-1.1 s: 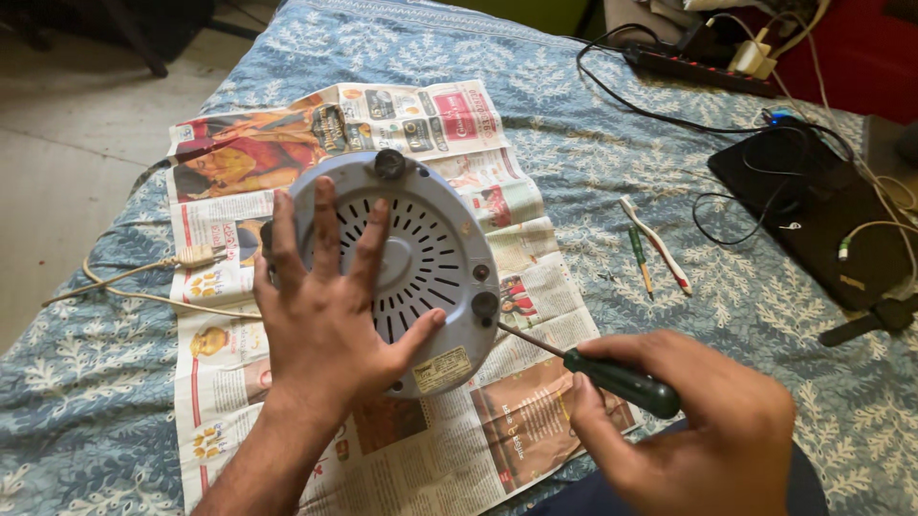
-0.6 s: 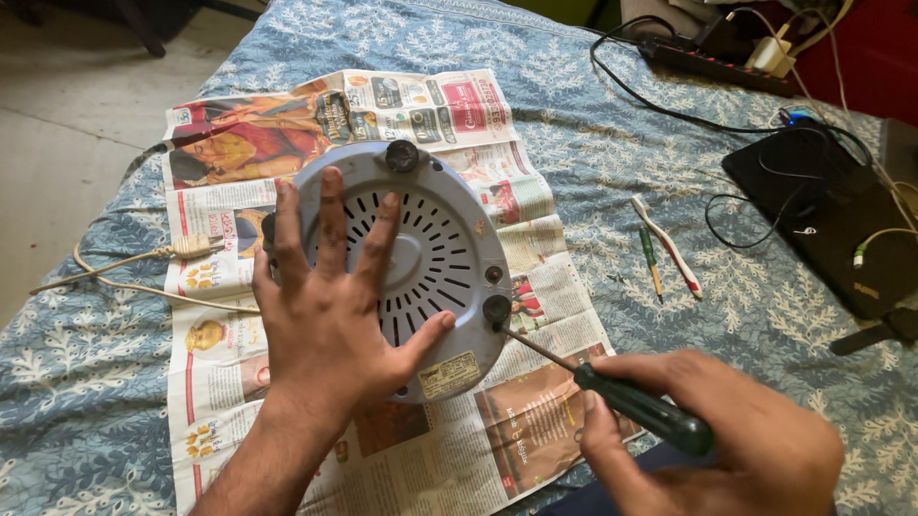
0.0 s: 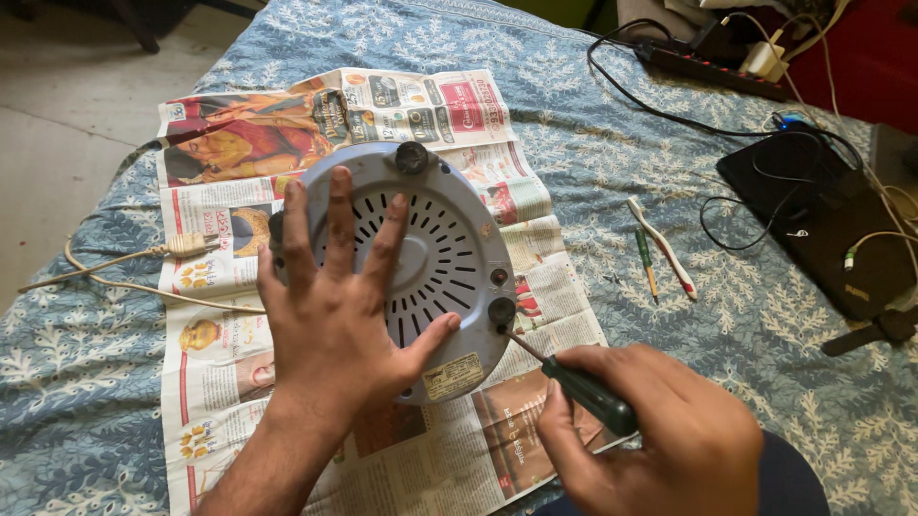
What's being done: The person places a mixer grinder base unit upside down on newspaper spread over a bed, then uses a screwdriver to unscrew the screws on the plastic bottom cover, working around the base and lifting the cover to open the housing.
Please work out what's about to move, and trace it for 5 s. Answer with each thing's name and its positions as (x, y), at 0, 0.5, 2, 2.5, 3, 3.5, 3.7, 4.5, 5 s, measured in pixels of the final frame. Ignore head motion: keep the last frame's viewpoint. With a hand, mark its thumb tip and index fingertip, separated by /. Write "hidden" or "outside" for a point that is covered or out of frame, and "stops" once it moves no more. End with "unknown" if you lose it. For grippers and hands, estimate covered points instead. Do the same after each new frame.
green-handled screwdriver: (565, 377) (564, 373) (566, 347) (560, 318) (556, 320) (559, 320) (556, 315) (574, 352) (562, 354)
grey mixer grinder base: (399, 269) (403, 269) (416, 260) (434, 257) (442, 258) (431, 254) (419, 251) (400, 268) (401, 269)
left hand: (449, 323)/(405, 205) (452, 323)/(410, 204) (460, 307)/(422, 201) (474, 297)/(441, 202) (481, 302)/(448, 199) (472, 296)/(437, 195) (461, 297)/(423, 192) (439, 318)/(402, 211) (439, 320)/(399, 212)
right hand: (552, 386)/(568, 358) (549, 381)/(566, 352) (561, 370)/(581, 359) (552, 318)/(604, 353) (601, 334)/(618, 319) (558, 320)/(605, 370) (557, 309)/(599, 359) (582, 367)/(619, 374) (573, 375)/(608, 368)

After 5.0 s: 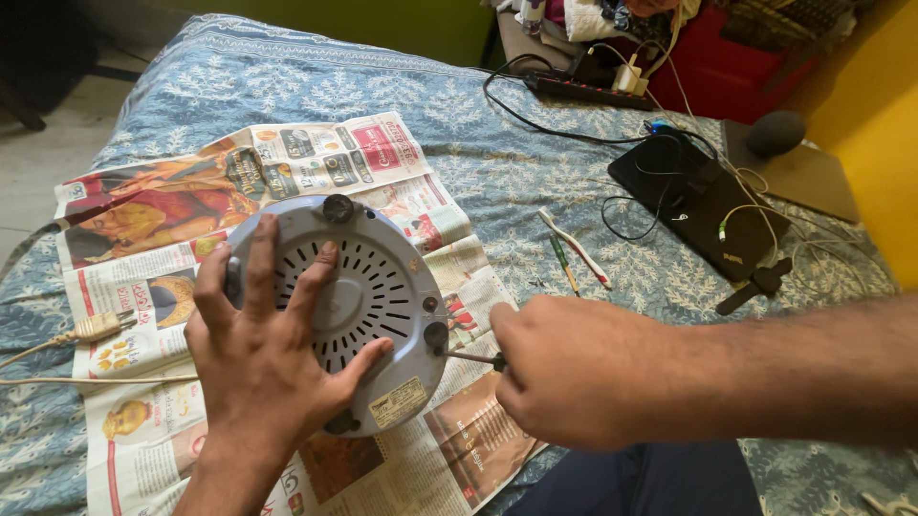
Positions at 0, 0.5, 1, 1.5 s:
green-handled screwdriver: (496, 361) (469, 357) (464, 351) (477, 356)
grey mixer grinder base: (336, 311) (337, 313) (357, 311) (371, 309)
left hand: (382, 354)/(326, 257) (383, 352)/(331, 256) (399, 347)/(354, 257) (396, 313)/(377, 258)
right hand: (508, 378)/(539, 366) (527, 390)/(510, 357) (515, 389)/(533, 386) (551, 375)/(557, 368)

